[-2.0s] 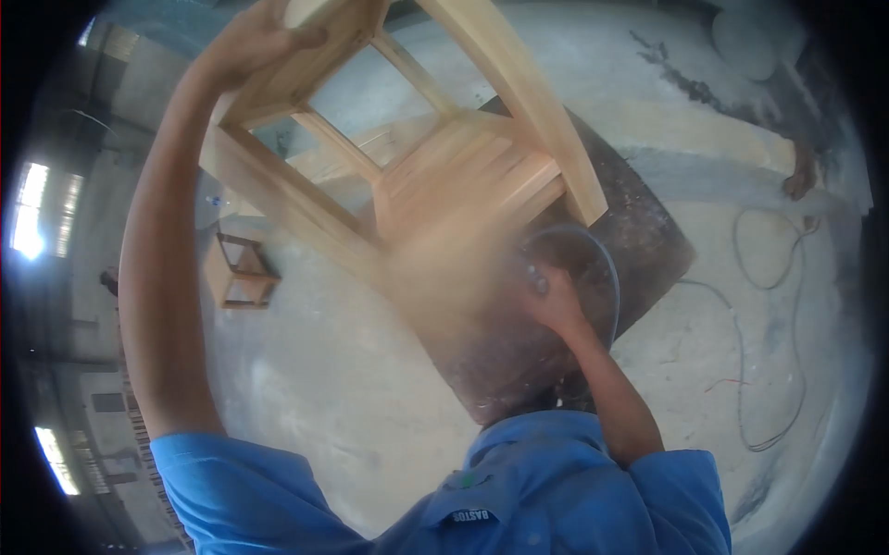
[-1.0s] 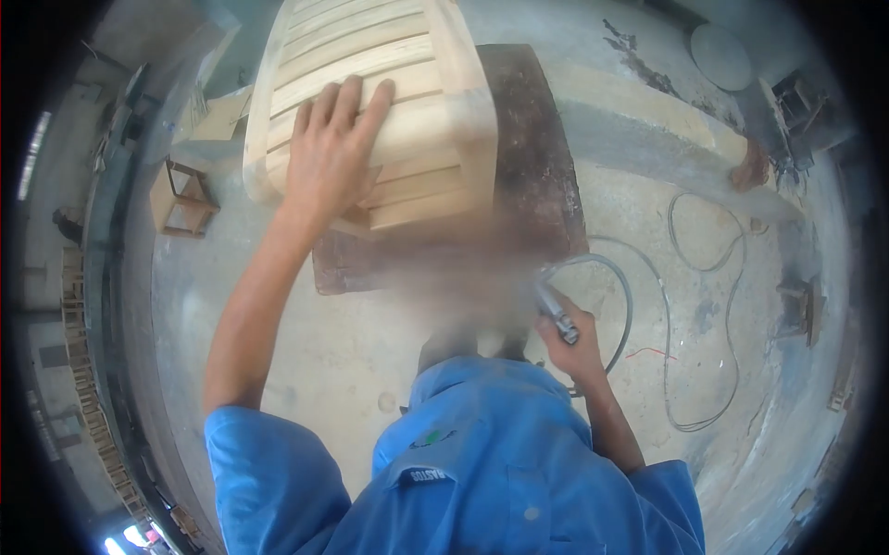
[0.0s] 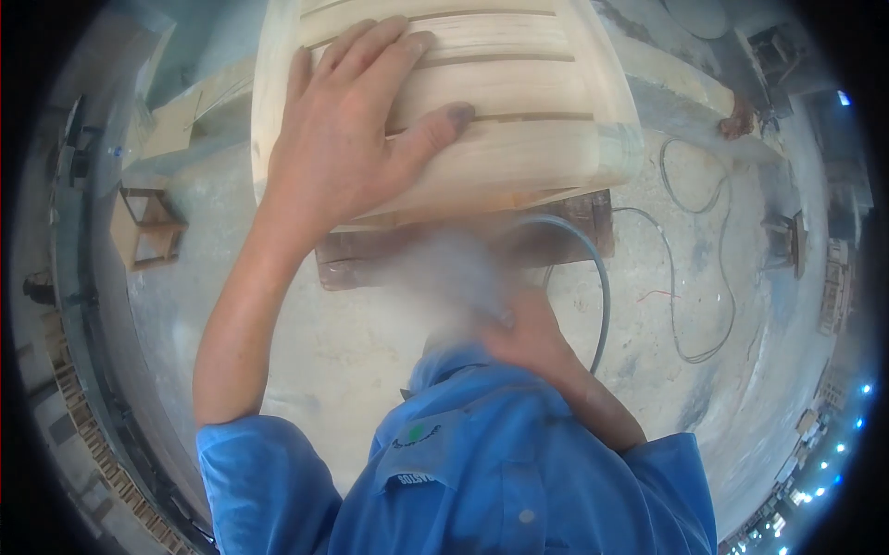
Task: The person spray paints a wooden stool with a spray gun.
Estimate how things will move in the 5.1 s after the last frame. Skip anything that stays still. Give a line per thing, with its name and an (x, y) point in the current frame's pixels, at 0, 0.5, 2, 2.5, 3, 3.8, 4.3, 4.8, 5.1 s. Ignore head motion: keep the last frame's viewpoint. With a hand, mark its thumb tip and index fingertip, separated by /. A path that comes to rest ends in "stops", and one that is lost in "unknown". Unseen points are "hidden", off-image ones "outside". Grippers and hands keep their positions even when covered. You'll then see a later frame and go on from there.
slatted wooden stool: (438, 118) (421, 98) (468, 13) (433, 19) (459, 4) (460, 22) (458, 20) (447, 35) (442, 42)
metal spray gun with hose: (472, 284) (600, 325) (781, 135) (691, 115) (669, 117) (665, 152) (689, 167) (633, 236) (612, 260)
dark brown square turntable: (465, 187) (458, 180) (464, 151) stops
left hand: (449, 113)/(414, 40) (302, 44)/(279, 2) (302, 76)/(289, 74) (296, 61)/(286, 65) outside outside outside unknown
right hand: (464, 313)/(475, 268) (583, 340)/(591, 301) (772, 147)/(768, 117) (648, 159)/(663, 55) (632, 138)/(629, 45) (660, 189)/(634, 119) (675, 216)/(666, 123) unknown

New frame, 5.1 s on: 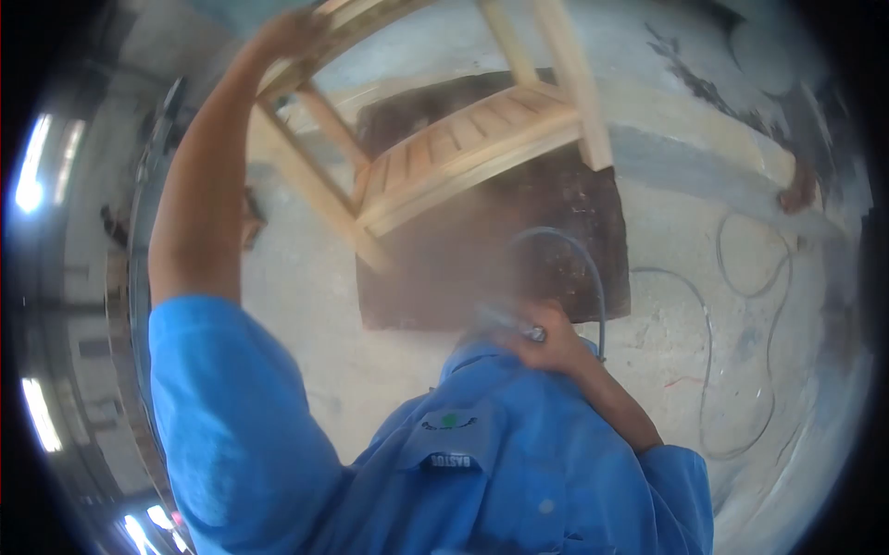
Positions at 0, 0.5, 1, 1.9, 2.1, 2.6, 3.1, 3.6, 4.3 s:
slatted wooden stool: (431, 118) (420, 103) (412, 113) (362, 95) (372, 93) (403, 108) (393, 103) (407, 100) (437, 105)
metal spray gun with hose: (508, 323) (661, 290) (473, 301) (575, 30) (608, 47) (609, 256) (532, 79) (577, 119) (509, 152)
left hand: (318, 22)/(313, 21) (308, 14)/(305, 12) (296, 30)/(293, 23) (304, 43)/(299, 23) (307, 41)/(304, 22) (307, 39)/(305, 21) (310, 40)/(306, 24) (319, 39)/(311, 25) (343, 61)/(327, 29)
right hand: (496, 340)/(494, 296) (641, 299)/(651, 277) (463, 314)/(472, 267) (532, 83)/outside (570, 93)/(609, 20) (587, 255)/(618, 229) (515, 100)/(539, 53) (561, 126)/(581, 97) (495, 171)/(499, 136)

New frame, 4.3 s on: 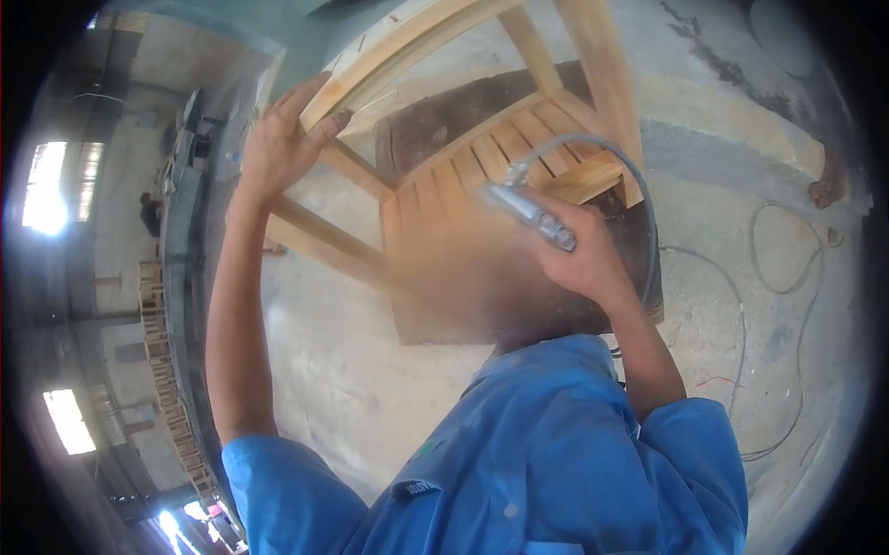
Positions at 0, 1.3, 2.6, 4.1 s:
slatted wooden stool: (451, 153) (474, 232) (468, 217) (457, 246)
metal spray gun with hose: (528, 212) (495, 448) (510, 429) outside
dark brown square turntable: (517, 222) (517, 222) (493, 279) (529, 242)
left hand: (345, 118)/(323, 79) (396, 314)/(404, 279) (348, 291)/(355, 268) (417, 393)/(435, 363)
right hand: (513, 236)/(518, 192) (472, 448)/(496, 423) (494, 432)/(526, 414) outside/(564, 546)

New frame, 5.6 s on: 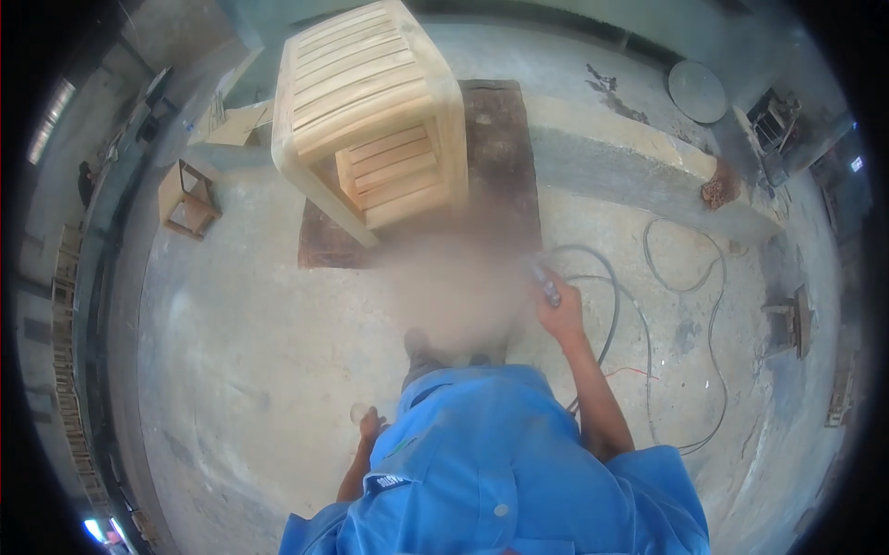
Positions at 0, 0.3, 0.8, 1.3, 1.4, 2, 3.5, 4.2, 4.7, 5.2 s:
slatted wooden stool: (372, 125) (372, 125) (372, 125) (372, 125) (372, 125) (372, 125) (372, 125) (354, 91) (336, 58) (337, 46)
metal spray gun with hose: (545, 282) (573, 254) (490, 277) (387, 274) (405, 283) (261, 153) (377, 29) (497, 217) (370, 160) (356, 130)
left hand: (372, 403)/(375, 409) (370, 376)/(369, 379) (372, 380)/(373, 383) (379, 411)/(387, 418) (379, 414)/(387, 420) (325, 346)/(330, 349) (304, 214)/(301, 198) (282, 87)/(274, 86) (265, 11)/(261, 26) outside/(257, 14)
right hand: (529, 288)/(540, 266) (558, 272)/(573, 239) (469, 316)/(472, 247) (380, 301)/(374, 258) (394, 308)/(391, 275) (238, 203)/(274, 141) (356, 36)/(378, 46) (484, 226)/(500, 207) (352, 174)/(374, 143) (337, 141)/(358, 113)

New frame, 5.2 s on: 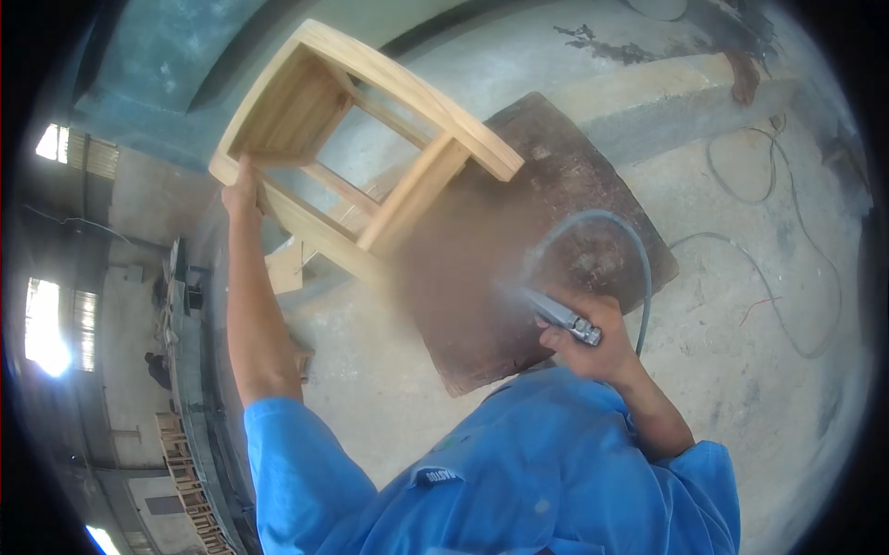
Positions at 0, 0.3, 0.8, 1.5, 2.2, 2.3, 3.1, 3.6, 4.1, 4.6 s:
slatted wooden stool: (358, 160) (355, 155) (351, 167) (373, 157) (408, 198) (407, 189) (423, 216) (457, 235) (468, 226) (458, 211)
metal spray gun with hose: (553, 314) (522, 266) (477, 243) (532, 202) (576, 128) (567, 106) (568, 165) (651, 276) (650, 339) (739, 176)
dark brown square turntable: (528, 247) (528, 247) (528, 247) (528, 247) (528, 247) (528, 247) (528, 247) (528, 247) (555, 264) (547, 245)
left hand: (248, 154)/(244, 176) (253, 149)/(248, 160) (259, 146)/(252, 156) (264, 137)/(257, 143) (325, 248)/(330, 250) (325, 250)/(332, 251) (370, 311)/(360, 306) (433, 331)/(415, 324) (497, 331)/(454, 325) (551, 328)/(509, 315)
right hand: (537, 339)/(537, 287) (506, 289)/(508, 257) (466, 240)/(468, 231) (528, 203)/(533, 201) (569, 138)/(570, 126) (555, 115)/(557, 102) (554, 173)/(560, 160) (644, 283)/(641, 271) (636, 350)/(638, 320) (726, 176)/(722, 148)

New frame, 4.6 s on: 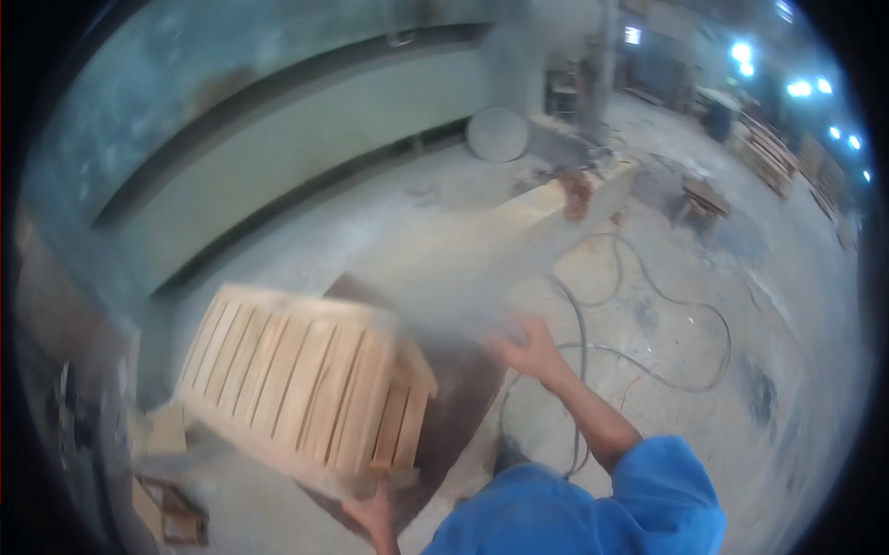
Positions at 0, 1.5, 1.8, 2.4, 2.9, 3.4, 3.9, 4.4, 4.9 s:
slatted wooden stool: (306, 388) (285, 390) (275, 390) (269, 393) (302, 383) (345, 368) (401, 348) (362, 383) (319, 352)
metal spray gun with hose: (500, 327) (385, 66) hidden hidden hidden hidden hidden hidden hidden
left hand: (385, 475)/(351, 470) (364, 473)/(328, 484) (305, 482)/(276, 482) (196, 431)/(216, 459) unknown
right hand: (485, 334)/(484, 310) (378, 84)/(379, 66) (287, 203)/(289, 194) (259, 256)/(252, 268) unknown

